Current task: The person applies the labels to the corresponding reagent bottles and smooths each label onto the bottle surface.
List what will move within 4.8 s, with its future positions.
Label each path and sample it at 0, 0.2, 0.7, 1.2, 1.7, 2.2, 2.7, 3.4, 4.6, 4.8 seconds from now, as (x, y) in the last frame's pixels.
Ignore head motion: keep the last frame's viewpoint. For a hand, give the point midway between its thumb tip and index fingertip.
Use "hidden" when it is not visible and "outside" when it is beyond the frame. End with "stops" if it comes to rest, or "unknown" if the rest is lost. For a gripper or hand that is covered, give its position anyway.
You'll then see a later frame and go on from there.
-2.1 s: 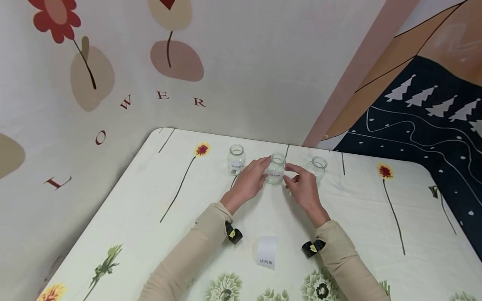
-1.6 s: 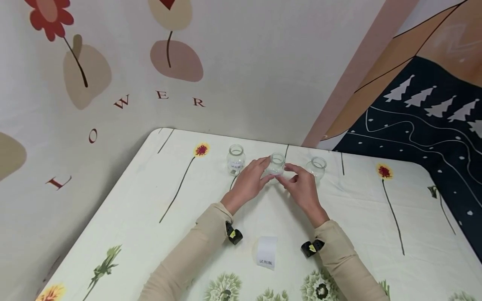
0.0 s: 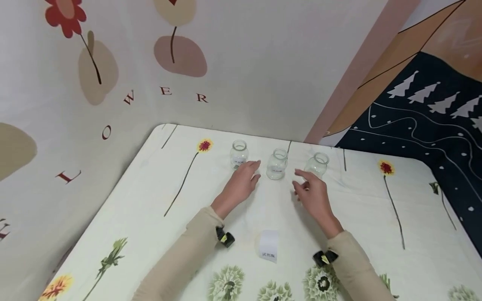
white label backing paper: (269, 246) (269, 246) (270, 245) (289, 197) (296, 198) (302, 197) (303, 202) (303, 187) stops
small white printed label: (268, 255) (268, 255) (269, 254) (287, 212) (293, 210) (300, 209) (300, 211) (303, 207) stops
left hand: (253, 170) (238, 194) (253, 249) (273, 206) (281, 199) (288, 208) (287, 207) (287, 207) (286, 204) (284, 203)
right hand: (288, 178) (296, 203) (269, 241) (287, 203) (298, 205) (303, 202) (303, 203) (304, 199) (301, 195) (303, 193)

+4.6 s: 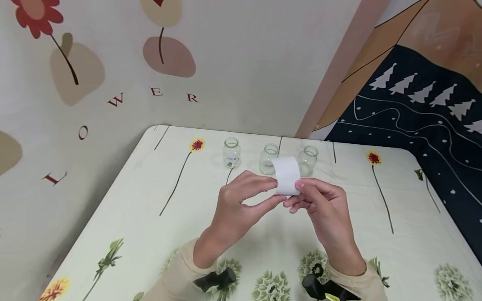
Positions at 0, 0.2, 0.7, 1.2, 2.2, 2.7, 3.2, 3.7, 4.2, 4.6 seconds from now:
white label backing paper: (287, 176) (289, 175) (289, 175) (290, 182) (292, 182) (295, 184) (273, 237) stops
right hand: (289, 183) (291, 182) (289, 184) (291, 186) (294, 184) (294, 189) (271, 234) (293, 199) (289, 195) (291, 192)

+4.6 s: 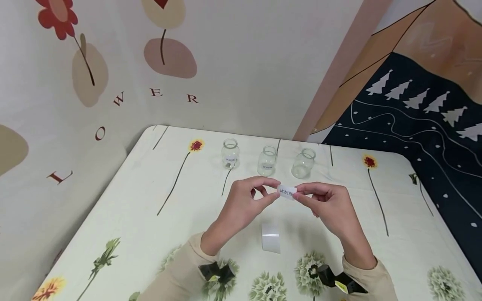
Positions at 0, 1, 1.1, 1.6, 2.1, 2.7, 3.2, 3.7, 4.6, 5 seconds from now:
small white printed label: (286, 191) (297, 197) (300, 194) (306, 180) (305, 176) (305, 175) (303, 174) (304, 173) stops
left hand: (274, 192) (283, 201) (286, 198) (296, 181) (295, 175) (295, 174) (293, 172) stops
right hand: (289, 193) (297, 198) (300, 195) (306, 179) (304, 174) (308, 166) stops

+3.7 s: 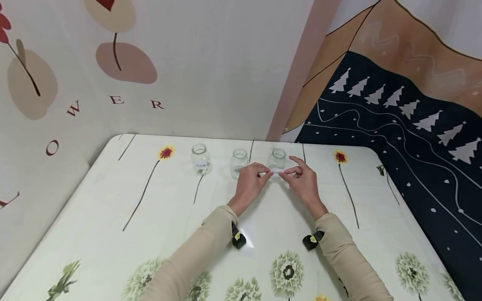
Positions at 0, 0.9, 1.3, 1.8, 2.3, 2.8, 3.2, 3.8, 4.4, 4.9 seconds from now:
right hand: (278, 165) (277, 165) (277, 166) (276, 167) (277, 168) (277, 170) (277, 165) (272, 156) (270, 162) (269, 161)

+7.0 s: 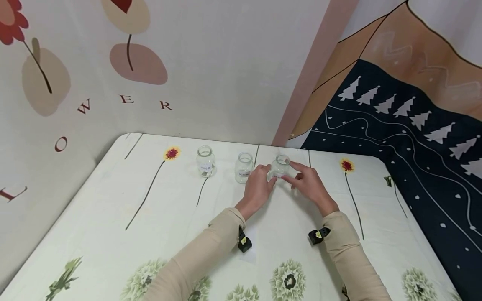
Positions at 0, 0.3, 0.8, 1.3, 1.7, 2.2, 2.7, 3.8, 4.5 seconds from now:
white label backing paper: (252, 248) (252, 248) (252, 248) (252, 248) (252, 248) (252, 248) (252, 248) (252, 248) (235, 241)
left hand: (268, 173) (269, 173) (268, 173) (269, 174) (268, 173) (269, 175) (268, 174) (227, 201) (229, 222)
right hand: (278, 169) (280, 171) (277, 170) (277, 171) (278, 170) (278, 171) (278, 171) (284, 193) (240, 216)

